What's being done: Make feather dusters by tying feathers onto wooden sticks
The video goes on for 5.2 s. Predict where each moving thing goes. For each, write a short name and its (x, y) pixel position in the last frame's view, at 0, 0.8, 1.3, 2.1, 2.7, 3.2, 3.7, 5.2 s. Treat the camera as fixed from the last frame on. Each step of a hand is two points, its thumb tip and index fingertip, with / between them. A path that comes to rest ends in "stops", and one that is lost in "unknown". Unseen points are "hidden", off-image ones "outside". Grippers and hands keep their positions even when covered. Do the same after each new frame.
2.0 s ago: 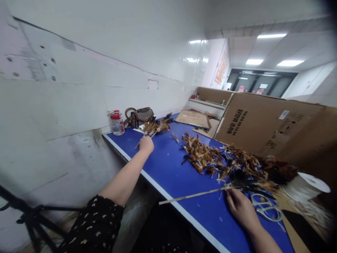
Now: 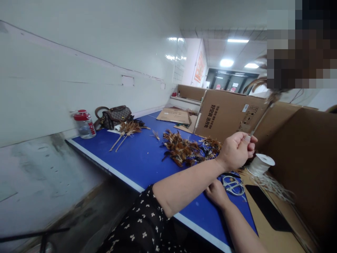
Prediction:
brown and black feather duster: (275, 95) (193, 117) (162, 124) (149, 131) (144, 129) (142, 129) (155, 128) (231, 165)
left hand: (257, 133)/(255, 142) (186, 149)/(181, 152) (152, 150)/(148, 152) (133, 150)/(136, 148) (131, 152)/(134, 148) (132, 151)/(136, 149) (143, 146)/(140, 145) (211, 177)/(209, 180)
right hand: (205, 182)/(200, 180) (202, 181)/(201, 179) (203, 182)/(202, 178) (202, 182)/(200, 181) (203, 182)/(200, 182) (204, 190)/(200, 184) (201, 186)/(198, 181) (225, 179)/(227, 194)

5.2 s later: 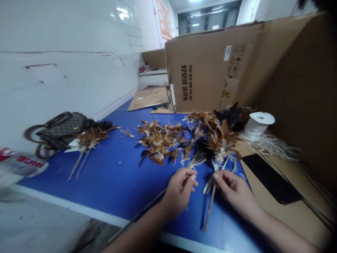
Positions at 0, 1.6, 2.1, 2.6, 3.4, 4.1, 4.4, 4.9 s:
brown and black feather duster: (221, 148) hidden hidden (205, 143) (116, 142) (119, 145) stops
long stick with black feathers: (192, 167) (186, 155) (178, 157) (195, 161) (190, 172) (156, 153) (146, 150) (156, 150)
small brown feather tuft: hidden hidden hidden hidden hidden hidden (169, 145) (158, 141)
left hand: (196, 175)/(196, 175) (184, 160)/(183, 165) (178, 165)/(179, 167) (206, 173)/(205, 171) (112, 155)/(113, 154) (155, 155)/(156, 161) (146, 154)/(147, 156) (152, 151)/(156, 157)

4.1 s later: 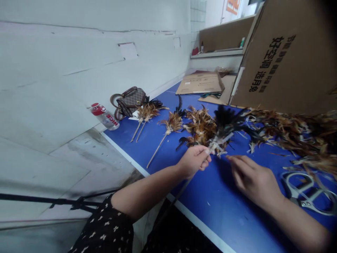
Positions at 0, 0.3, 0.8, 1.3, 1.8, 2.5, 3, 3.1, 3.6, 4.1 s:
long stick with black feathers: (213, 147) (200, 140) (213, 143) (214, 142) (205, 144) (204, 141) (208, 145) (208, 144) (208, 146) (199, 138)
small brown feather tuft: hidden (220, 142) (224, 135) (219, 137) hidden hidden hidden hidden hidden hidden
small black feather tuft: hidden hidden hidden hidden (255, 136) (215, 134) (216, 133) (217, 133) (220, 134) hidden
left hand: (216, 150)/(211, 156) (203, 144)/(200, 147) (212, 144)/(212, 152) (215, 150)/(214, 151) (205, 143)/(199, 148) (205, 144)/(202, 151) (209, 147)/(205, 153) (209, 147)/(204, 153) (209, 148)/(206, 156) (200, 143)/(197, 150)
right hand: (233, 166)/(224, 158) (219, 146)/(224, 149) (223, 141)/(227, 142) (216, 143)/(219, 148) (249, 147)/(256, 153) (213, 144)/(217, 153) (207, 152)/(208, 156) (207, 152)/(207, 156) (211, 146)/(216, 156) unknown

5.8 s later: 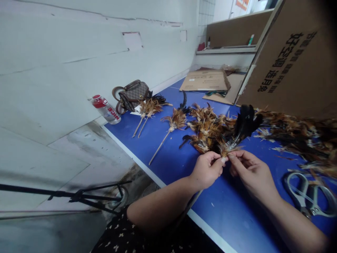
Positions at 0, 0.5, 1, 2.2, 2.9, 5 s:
long stick with black feathers: (224, 155) (227, 154) (230, 156) (234, 156) (233, 156) (203, 137)
left hand: (230, 157)/(224, 164) (228, 158)/(224, 165) (233, 161)/(227, 171) (234, 166)/(229, 170) (237, 169)/(230, 173) (207, 141)/(205, 148)
right hand: (229, 155)/(228, 157) (228, 157)/(228, 165) (230, 158)/(231, 166) (233, 156)/(238, 168) (232, 157)/(236, 168) (226, 145)/(219, 143)

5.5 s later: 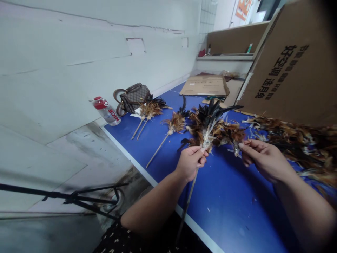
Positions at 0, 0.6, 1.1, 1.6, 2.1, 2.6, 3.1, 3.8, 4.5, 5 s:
long stick with black feathers: (205, 145) (215, 152) (213, 151) (217, 153) (222, 154) (237, 153) (241, 144) (240, 149) (241, 145) (239, 146)
reddish-brown feather tuft: (236, 138) (228, 142) (225, 146) (227, 152) (233, 150) hidden hidden hidden hidden hidden
left hand: (210, 148)/(207, 156) (221, 158)/(220, 160) (219, 158)/(215, 161) (224, 161)/(219, 165) (228, 162)/(221, 168) (244, 163)/(233, 168) (247, 154)/(237, 156) (242, 154)/(235, 156) (244, 144)/(236, 148) (242, 147)/(234, 149)
right hand: (237, 145)/(240, 151) (223, 151)/(226, 156) (219, 152)/(221, 159) (217, 155)/(221, 158) (223, 150)/(229, 159) (244, 140)/(245, 144) (262, 133)/(260, 143) (246, 141)/(243, 152) (246, 140)/(244, 151) (243, 141)/(244, 154)

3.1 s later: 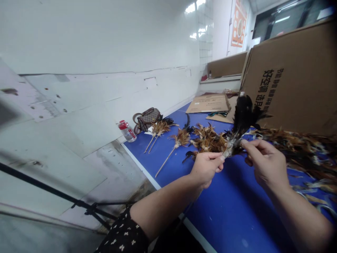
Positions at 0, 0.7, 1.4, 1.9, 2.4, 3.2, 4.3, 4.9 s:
long stick with black feathers: (228, 150) (228, 154) (231, 152) (229, 153) (228, 154) (226, 159) (228, 161) (228, 162)
left hand: (232, 157)/(228, 162) (228, 158)/(227, 162) (232, 151)/(229, 155) (230, 153)/(227, 157) (228, 151)/(224, 157) (225, 158)/(221, 161) (229, 167)/(228, 169) (230, 168)/(228, 171)
right hand: (240, 140)/(245, 149) (230, 147)/(233, 158) (232, 146)/(236, 157) (230, 148)/(236, 160) (226, 149)/(234, 161) (225, 152)/(229, 161) (226, 152)/(237, 164) (226, 152)/(237, 164)

